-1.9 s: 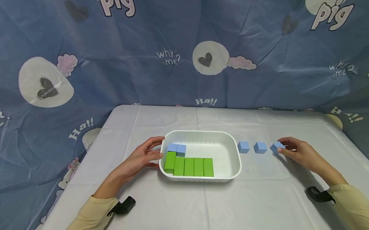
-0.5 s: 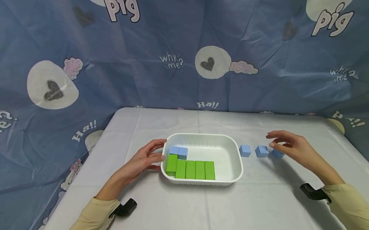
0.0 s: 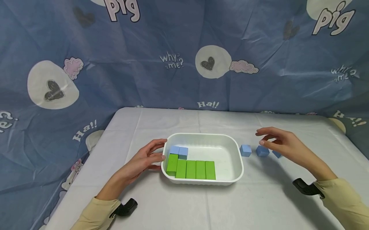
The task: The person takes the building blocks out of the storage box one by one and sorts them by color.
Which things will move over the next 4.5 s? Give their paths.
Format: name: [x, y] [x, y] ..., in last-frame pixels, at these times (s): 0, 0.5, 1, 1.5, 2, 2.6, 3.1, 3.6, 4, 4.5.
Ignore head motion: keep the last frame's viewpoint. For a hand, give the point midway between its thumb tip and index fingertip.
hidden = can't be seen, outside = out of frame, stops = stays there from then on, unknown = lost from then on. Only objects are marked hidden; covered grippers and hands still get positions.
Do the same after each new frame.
right hand: [254, 138] [238, 141] [223, 144] [210, 148] [197, 147] [184, 148] [179, 151] stops

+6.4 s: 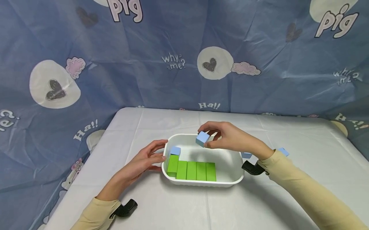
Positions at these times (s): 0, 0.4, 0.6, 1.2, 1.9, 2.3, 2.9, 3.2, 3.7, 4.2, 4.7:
light blue cube block: [202, 139] [209, 139] [212, 139] [228, 137] [245, 133] [254, 134] [271, 137] [276, 138] [287, 141] [294, 144] [296, 150]
right hand: [198, 140] [205, 139] [208, 139] [224, 137] [240, 132] [250, 134] [266, 135] [272, 137] [284, 140] [291, 144] [293, 149]

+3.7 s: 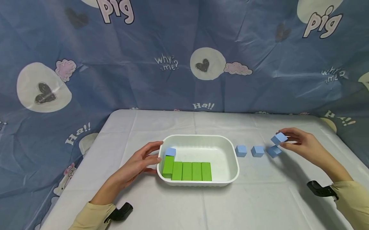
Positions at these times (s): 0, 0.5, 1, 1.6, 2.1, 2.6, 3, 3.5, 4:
light blue cube block: [279, 139] [286, 142] [288, 148] stops
right hand: [276, 138] [283, 141] [285, 146] [285, 148] [286, 148] [285, 141] [272, 137] [255, 137] [237, 141]

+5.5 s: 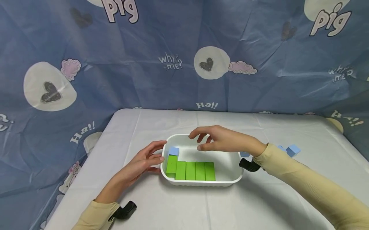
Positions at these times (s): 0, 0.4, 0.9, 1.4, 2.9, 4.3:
light blue cube block: [174, 151] [174, 151] [174, 151] [174, 151] [181, 154] [196, 144]
right hand: [190, 144] [182, 146] [176, 149] [172, 152] [177, 156] [192, 146]

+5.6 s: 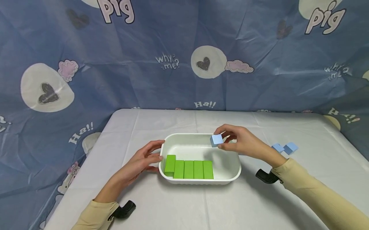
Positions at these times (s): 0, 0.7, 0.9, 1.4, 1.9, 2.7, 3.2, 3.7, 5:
light blue cube block: [216, 141] [236, 138] [241, 139] [255, 138] [268, 139] [289, 137] [302, 138] [307, 144] [306, 146]
right hand: [213, 141] [232, 138] [238, 138] [250, 138] [263, 139] [286, 136] [297, 137] [302, 141] [303, 142]

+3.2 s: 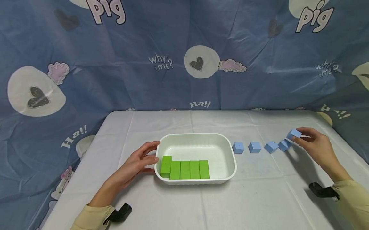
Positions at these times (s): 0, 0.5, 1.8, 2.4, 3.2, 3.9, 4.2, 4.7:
light blue cube block: [294, 135] [299, 141] stops
right hand: [290, 134] [296, 138] [297, 139] [284, 135] [254, 137] [225, 150] [212, 155] [200, 165]

